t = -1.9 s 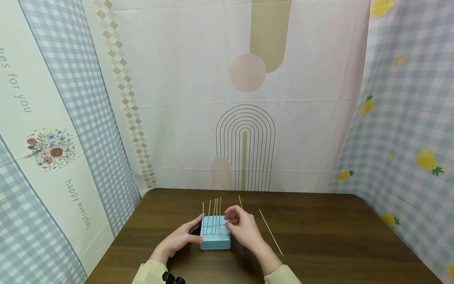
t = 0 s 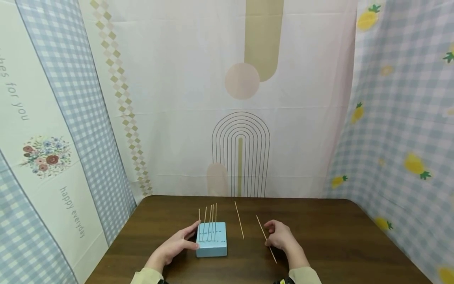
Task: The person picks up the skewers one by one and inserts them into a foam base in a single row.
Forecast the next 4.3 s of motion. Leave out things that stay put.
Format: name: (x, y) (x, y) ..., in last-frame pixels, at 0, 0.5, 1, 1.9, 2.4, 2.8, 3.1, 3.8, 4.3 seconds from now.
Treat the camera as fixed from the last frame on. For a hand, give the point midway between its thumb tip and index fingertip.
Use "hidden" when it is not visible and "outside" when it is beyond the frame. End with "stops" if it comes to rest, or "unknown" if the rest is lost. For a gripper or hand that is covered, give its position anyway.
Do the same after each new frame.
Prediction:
thin wooden skewer: (267, 239) (268, 237) (264, 231) (262, 231) (260, 230) (259, 228) (259, 228) (249, 229) (237, 219)
right hand: (266, 235) (268, 230) (264, 223) (264, 222) (263, 220) (262, 218) (261, 218) (250, 220) (238, 213)

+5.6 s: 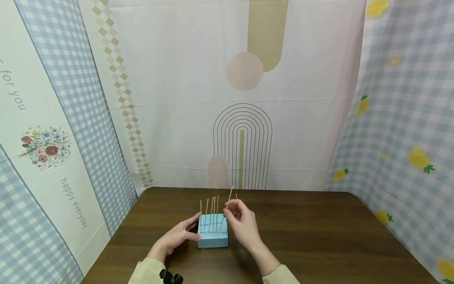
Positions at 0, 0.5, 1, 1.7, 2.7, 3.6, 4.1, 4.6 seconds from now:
right hand: (226, 208) (223, 211) (222, 213) (220, 218) (220, 217) (238, 220) (247, 215) (244, 215)

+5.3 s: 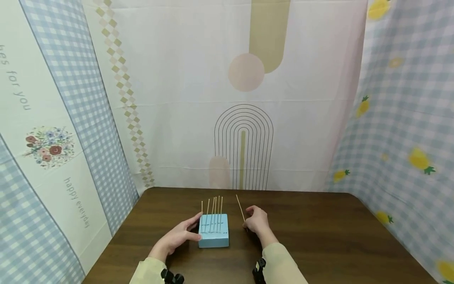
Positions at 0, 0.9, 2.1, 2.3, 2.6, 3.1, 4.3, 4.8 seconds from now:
thin wooden skewer: (242, 212) (248, 214) (235, 207) (234, 207) (232, 210) (228, 215) stops
right hand: (247, 218) (249, 217) (232, 213) (231, 214) (230, 215) (228, 225) (228, 229) (229, 229)

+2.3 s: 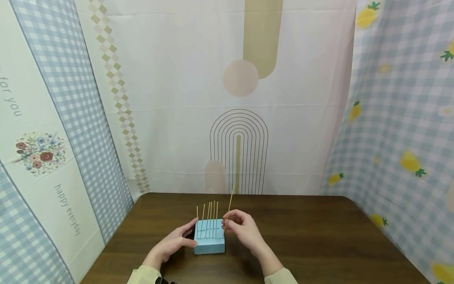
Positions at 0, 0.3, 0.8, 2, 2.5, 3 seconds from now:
thin wooden skewer: (228, 213) (226, 216) (223, 221) stops
right hand: (226, 220) (224, 221) (222, 231) stops

